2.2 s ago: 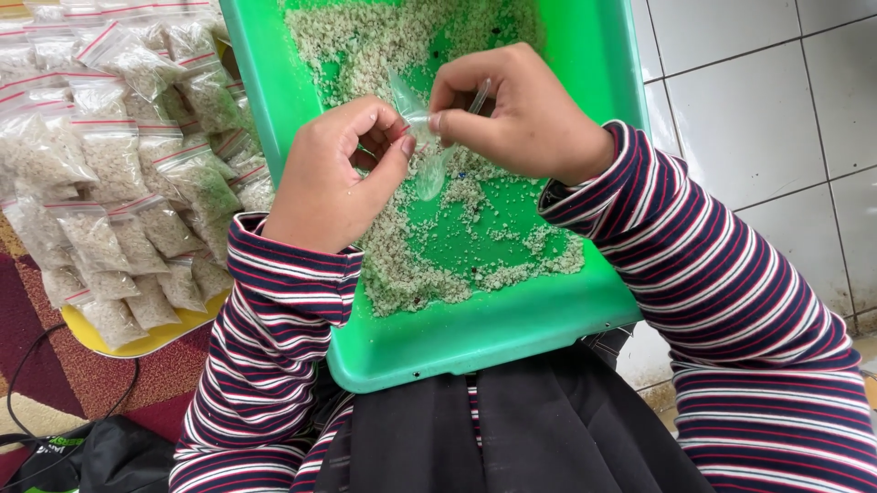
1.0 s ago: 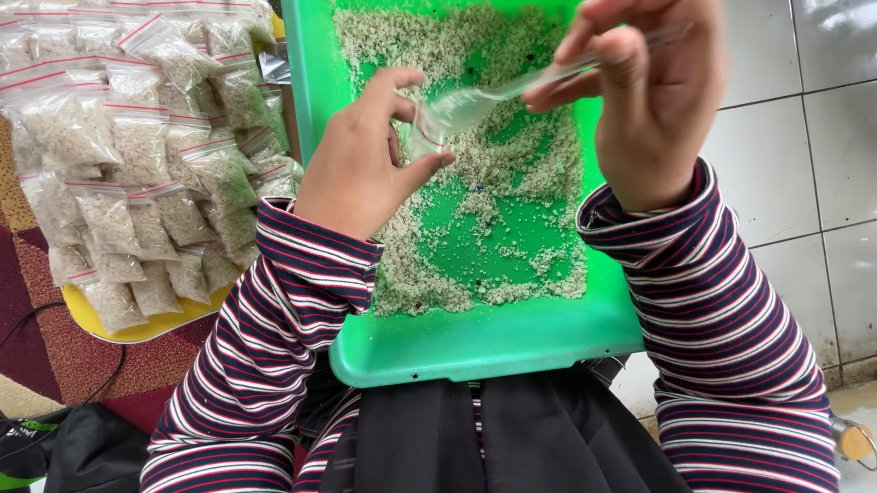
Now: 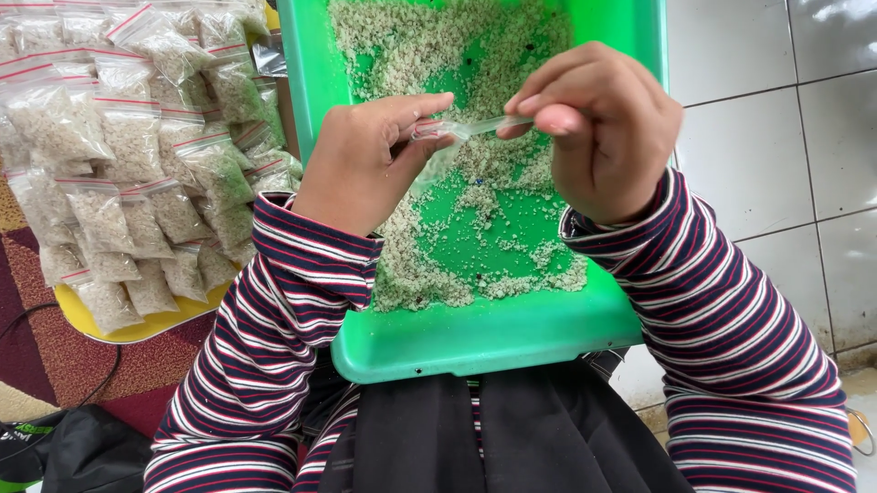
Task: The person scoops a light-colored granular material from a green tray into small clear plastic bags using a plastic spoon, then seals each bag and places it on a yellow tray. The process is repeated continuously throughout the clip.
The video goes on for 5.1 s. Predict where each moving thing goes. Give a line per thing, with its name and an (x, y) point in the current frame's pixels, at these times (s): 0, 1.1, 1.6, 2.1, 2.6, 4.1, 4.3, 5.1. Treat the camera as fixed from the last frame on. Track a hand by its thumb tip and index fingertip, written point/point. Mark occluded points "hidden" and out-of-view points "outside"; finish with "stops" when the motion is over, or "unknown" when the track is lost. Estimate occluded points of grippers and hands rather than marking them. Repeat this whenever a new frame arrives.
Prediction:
small clear zip bag: (436, 142) (446, 127) (438, 114) (453, 152) (447, 153) (443, 142) (448, 158) (426, 128)
clear plastic spoon: (496, 123) hidden (446, 186) (563, 59) (535, 139) (518, 101) (509, 99) (469, 89)
left hand: (441, 135)/(450, 101) (471, 162)/(462, 106) (463, 139)/(450, 97) (470, 182)/(453, 141) (470, 185)/(451, 154) (468, 163)/(447, 135) (470, 184)/(439, 157) (453, 150)/(428, 123)
right hand: (564, 110)/(541, 104) (478, 93)/(472, 101) (455, 121)/(448, 144) outside (594, 144)/(540, 124) (562, 31)/(532, 63) unknown

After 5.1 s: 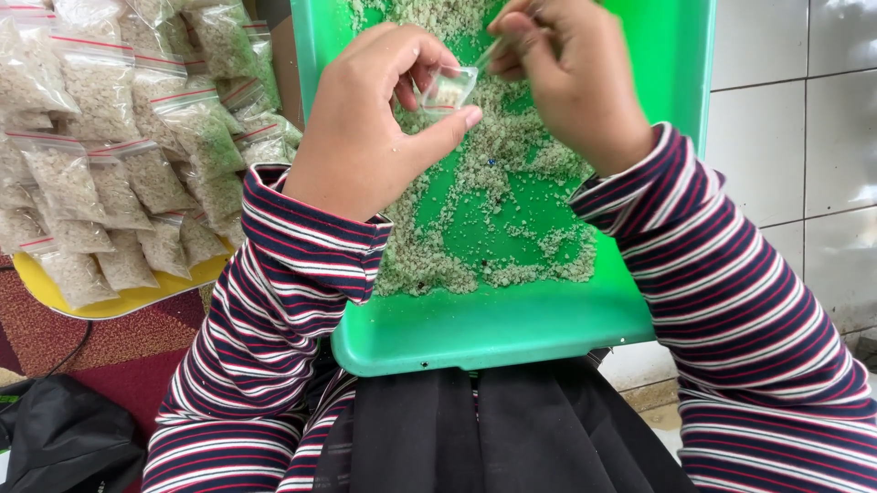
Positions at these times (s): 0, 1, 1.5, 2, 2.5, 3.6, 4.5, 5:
small clear zip bag: (448, 90) (447, 117) (442, 100) (465, 79) (467, 82) (457, 90) (468, 128) (462, 130)
clear plastic spoon: (493, 49) (572, 37) (545, 39) (504, 129) (512, 144) (464, 122) (566, 30) (571, 107)
left hand: (476, 118)/(451, 85) (478, 146)/(449, 105) (459, 120)/(455, 87) (463, 99)/(465, 30) (464, 120)/(494, 51) (484, 134)/(477, 44) (488, 169)/(462, 101) (489, 171)/(466, 96)
right hand: (506, 21)/(495, 38) outside outside/(560, 1) (457, 121)/(477, 128) (457, 138)/(488, 138) (460, 106)/(460, 115) outside (722, 103)/(618, 74)

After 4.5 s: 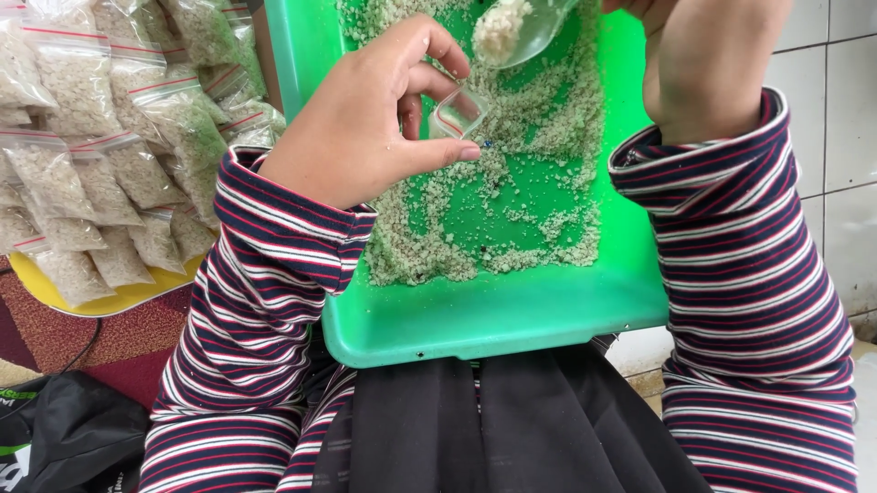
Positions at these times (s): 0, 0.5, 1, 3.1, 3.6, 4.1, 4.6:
small clear zip bag: (458, 115) (452, 117) (458, 102) (448, 91) (467, 59) (461, 53) (476, 107)
clear plastic spoon: (562, 7) (561, 87) (515, 53) (517, 22) (505, 92) (508, 89) (508, 108)
left hand: (481, 157)/(450, 87) (482, 159)/(454, 81) (483, 140)/(464, 76) (429, 74)/(470, 23) (476, 89)/(463, 37) (455, 82)/(450, 45) (454, 132)/(499, 82)
right hand: outside (722, 76)/(612, 49) outside/(523, 27) outside (443, 114)/(481, 117) (447, 117)/(458, 114) (459, 163)/(453, 147)

